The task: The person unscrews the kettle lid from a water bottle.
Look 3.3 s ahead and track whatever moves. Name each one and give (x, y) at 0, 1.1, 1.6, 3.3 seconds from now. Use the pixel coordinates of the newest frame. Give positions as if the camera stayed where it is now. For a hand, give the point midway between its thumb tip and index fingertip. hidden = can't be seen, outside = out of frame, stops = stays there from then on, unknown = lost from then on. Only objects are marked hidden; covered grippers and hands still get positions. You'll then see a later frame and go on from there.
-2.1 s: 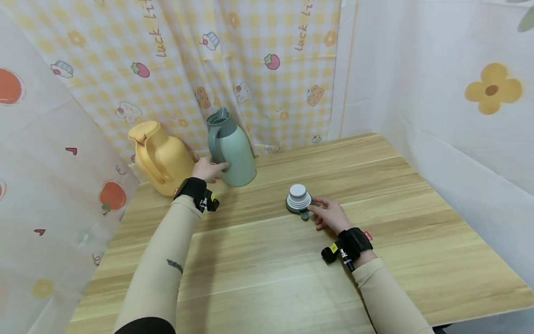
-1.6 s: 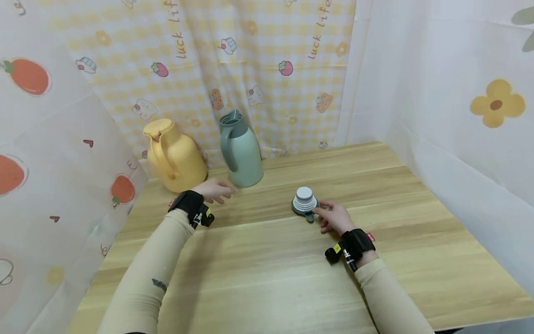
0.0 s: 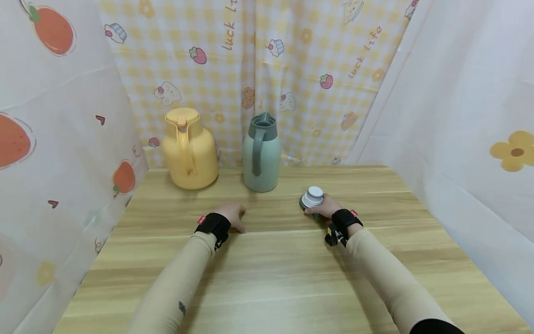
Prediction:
white and green stopper lid: (313, 198) (303, 180) (303, 176) (304, 175)
right hand: (310, 204) (299, 190) (298, 185) (325, 210)

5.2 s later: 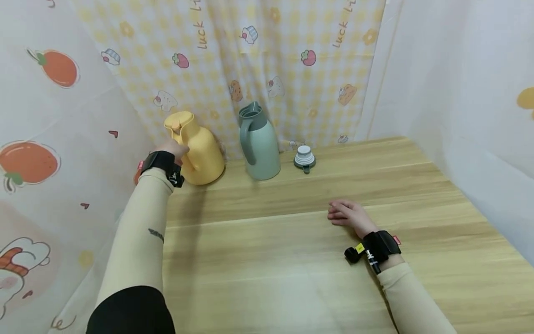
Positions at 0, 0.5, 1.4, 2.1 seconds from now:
yellow thermos kettle: (198, 153) (199, 160) (205, 182) (230, 196)
yellow kettle lid: (179, 120) (179, 126) (187, 145) (215, 156)
left hand: (179, 151) (180, 160) (179, 193) (201, 212)

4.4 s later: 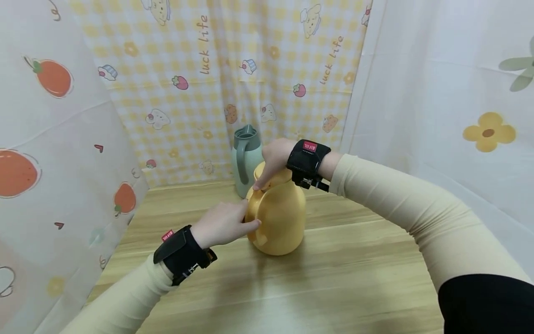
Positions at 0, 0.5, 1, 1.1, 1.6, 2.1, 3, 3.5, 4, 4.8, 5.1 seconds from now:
right hand: (262, 179) (262, 180) (263, 179) (263, 179) (264, 178) (265, 182) (263, 175) (265, 176) (267, 177) (259, 160) (266, 170)

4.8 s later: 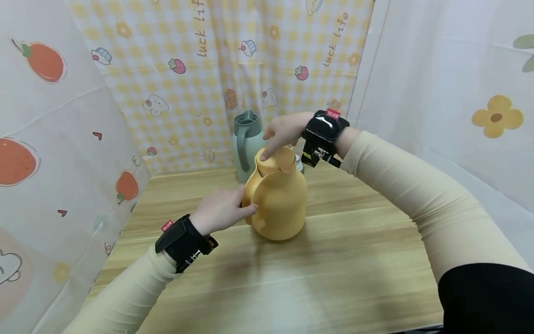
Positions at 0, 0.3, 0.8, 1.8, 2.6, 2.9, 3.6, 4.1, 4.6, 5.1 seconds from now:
left hand: (248, 206) (247, 207) (247, 206) (248, 207) (248, 206) (248, 206) (249, 205) (249, 205) (251, 204) (266, 204)
right hand: (259, 149) (266, 158) (266, 161) (264, 161) (266, 161) (264, 148) (266, 158) (262, 161) (262, 152) (279, 190)

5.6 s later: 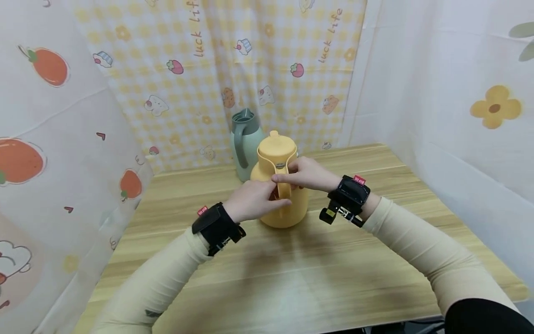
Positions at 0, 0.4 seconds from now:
left hand: (281, 201) (257, 163)

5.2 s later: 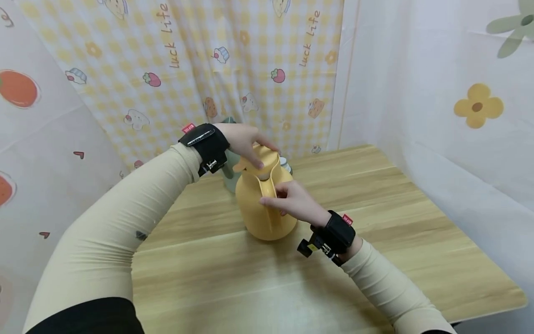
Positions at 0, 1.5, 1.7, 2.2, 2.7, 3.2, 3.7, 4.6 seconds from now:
yellow kettle lid: (260, 160) (256, 159) (256, 160) (253, 159) (252, 159) (251, 161) (252, 162) (277, 124)
left hand: (267, 160) (262, 147) (249, 125) (248, 201) (256, 204) (246, 206) (242, 210) (250, 212)
right hand: (265, 205) (260, 203) (266, 181) (253, 153) (243, 160) (245, 166) (239, 161) (276, 111)

